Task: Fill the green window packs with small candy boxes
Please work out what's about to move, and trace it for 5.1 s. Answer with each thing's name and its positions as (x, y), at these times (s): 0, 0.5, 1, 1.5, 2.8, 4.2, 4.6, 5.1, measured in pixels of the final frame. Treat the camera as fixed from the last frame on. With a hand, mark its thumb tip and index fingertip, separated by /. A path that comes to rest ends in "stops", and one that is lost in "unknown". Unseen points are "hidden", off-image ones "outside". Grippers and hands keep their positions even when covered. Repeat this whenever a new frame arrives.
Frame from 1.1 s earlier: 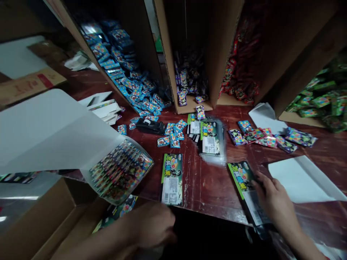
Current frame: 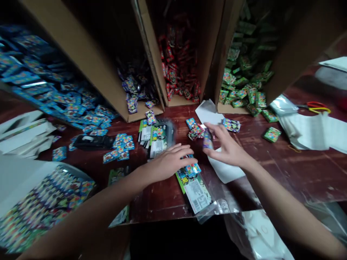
green window pack: (194, 188) (193, 189) (194, 191) (194, 188) (196, 180) (199, 177) (199, 174) (202, 170)
blue candy box: (191, 168) (212, 164) (217, 174) (231, 172) (228, 171) hidden hidden hidden
purple candy box: (208, 142) (236, 183) (230, 179) (245, 183) (240, 181) (222, 183) (224, 179) hidden
left hand: (185, 162)/(198, 162) (193, 171)/(199, 157) (216, 185)/(224, 157) (194, 202)/(208, 178) (207, 171)/(205, 168) (203, 194)/(206, 167) (203, 192)/(204, 165) (203, 189)/(205, 161)
right hand: (204, 151)/(203, 127) (243, 198)/(240, 171) (226, 192)/(231, 162) (232, 189)/(242, 165) (230, 184)/(235, 160) (231, 197)/(224, 173) (229, 191)/(228, 169) (227, 194)/(222, 170)

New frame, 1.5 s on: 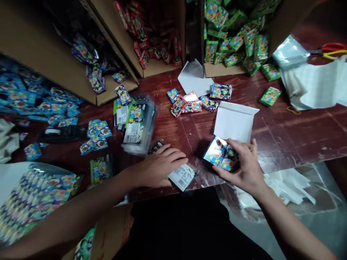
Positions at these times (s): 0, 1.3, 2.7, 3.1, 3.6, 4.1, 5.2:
green window pack: (176, 170) (178, 163) (180, 159) (180, 157) (183, 152) (182, 149) (182, 149)
purple candy box: (229, 160) (224, 158) (206, 161) (208, 157) hidden hidden hidden
red candy box: (178, 106) (178, 106) (178, 106) (178, 106) (178, 106) (176, 99) (227, 162)
green candy box: hidden hidden hidden hidden hidden (256, 63) (253, 160)
left hand: (176, 185)/(190, 159) (189, 152)/(189, 147) (186, 174)/(189, 148) (187, 172)/(187, 145) (187, 170)/(188, 141) (185, 101)/(179, 86) (235, 174)/(235, 144)
right hand: (215, 167)/(226, 142) (214, 161)/(219, 137) (214, 175)/(208, 151) (212, 169)/(213, 146) (210, 173)/(206, 149) (255, 65)/(265, 59) (249, 173)/(249, 141)

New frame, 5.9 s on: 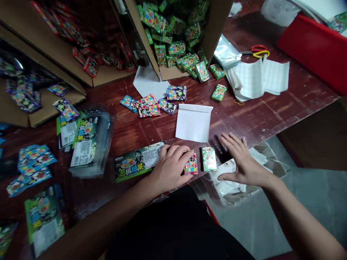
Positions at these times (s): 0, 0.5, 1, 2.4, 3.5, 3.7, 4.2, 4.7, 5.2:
green window pack: (139, 161) (139, 161) (139, 161) (141, 180) (137, 173) (139, 175) (147, 184) (159, 187) (160, 185)
red candy box: (190, 163) (201, 166) (199, 165) (167, 176) hidden hidden hidden hidden hidden
green candy box: (209, 159) (214, 152) (208, 149) (173, 177) (162, 161) (160, 167) hidden hidden hidden
left hand: (192, 174)/(195, 153) (204, 177)/(201, 152) (203, 176)/(200, 153) (153, 194)/(153, 163) (149, 182)/(140, 157) (149, 183)/(141, 157) (141, 167)/(135, 150) (144, 164)/(147, 156) (150, 155)/(152, 157)
right hand: (217, 176)/(219, 140) (232, 147)/(225, 159) (219, 166)/(214, 149) (173, 194)/(161, 166) (169, 176)/(157, 155) (167, 178)/(150, 159) (157, 160)/(153, 154) (163, 162)/(164, 155) (162, 156)/(164, 156)

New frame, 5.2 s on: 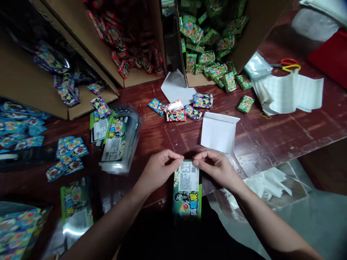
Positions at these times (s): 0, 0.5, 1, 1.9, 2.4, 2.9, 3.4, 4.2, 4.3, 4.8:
green window pack: (187, 189) (190, 186) (190, 178) (190, 178) (190, 178) (190, 178) (190, 178) (190, 178) (190, 178) (188, 192)
white sticker sheet: (219, 132) (219, 132) (208, 129) (226, 141) (227, 149) (227, 146) (226, 145) (228, 146) (227, 146) (220, 154)
left hand: (183, 159)/(183, 160) (187, 163)/(187, 159) (214, 140)/(211, 126) (220, 135)/(219, 124) (225, 128)/(220, 129) (222, 132)/(218, 128) (226, 148)/(228, 142) (226, 150)/(229, 144) (226, 150)/(230, 144) (182, 165)/(183, 159)
right hand: (195, 162)/(195, 162) (205, 161)/(200, 163) (227, 127)/(227, 126) (246, 137)/(245, 129) (245, 136)/(243, 138) (241, 135)/(237, 138) (245, 136)/(243, 133) (247, 131)/(254, 113) (248, 133)/(259, 113) (218, 151)/(220, 129)

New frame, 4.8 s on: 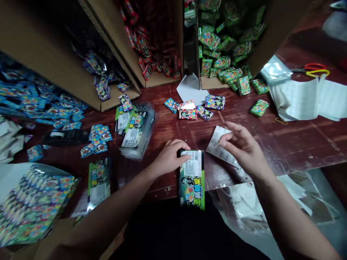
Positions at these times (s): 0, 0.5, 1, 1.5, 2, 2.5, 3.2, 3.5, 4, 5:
green window pack: (192, 179) (191, 188) (179, 171) (175, 168) (172, 191) (167, 192) (169, 191) (171, 190) (166, 193) (93, 181)
left hand: (189, 156)/(190, 150) (192, 162)/(195, 159) (166, 156)/(163, 143) (165, 176)/(160, 166) (166, 175)/(164, 162) (162, 165)/(165, 162) (166, 161)/(168, 161) (168, 169)/(169, 164) (164, 170)/(166, 166) (147, 143)/(140, 134)
right hand: (223, 143)/(227, 124) (198, 161)/(199, 135) (192, 158)/(198, 133) (188, 151)/(206, 128) (186, 165)/(191, 145) (180, 168)/(190, 139) (180, 163)/(191, 136) (185, 163)/(184, 148) (173, 168)/(170, 161) (147, 177)/(144, 167)

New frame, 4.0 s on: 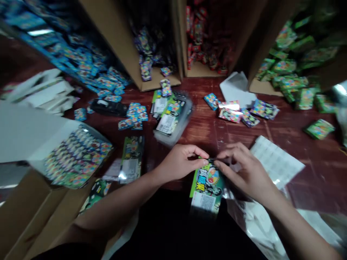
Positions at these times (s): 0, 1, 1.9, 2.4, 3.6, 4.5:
green window pack: (208, 186) (133, 150) stops
green window pack: hidden (181, 134) (204, 154) (204, 150) (216, 141) (216, 141)
blue candy box: (211, 101) (211, 101) (211, 101) (211, 101) (214, 103) (215, 140)
purple candy box: (249, 118) (249, 118) (249, 118) (249, 118) (250, 115) (239, 141)
left hand: (210, 164)/(209, 160) (184, 132)/(178, 120) (203, 148)/(208, 145) (206, 153)/(204, 154) (209, 100)/(225, 85) (218, 150)/(219, 133)
right hand: (220, 165)/(218, 156) (179, 164)/(177, 154) (211, 141)/(218, 139) (225, 143)/(224, 131) (253, 121)/(249, 106) (248, 142)/(239, 122)

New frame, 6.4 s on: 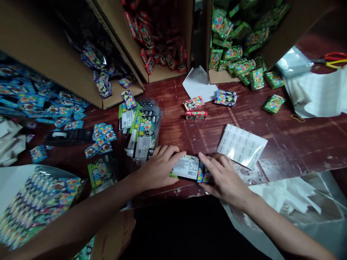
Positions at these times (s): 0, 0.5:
purple candy box: (209, 174) (204, 167)

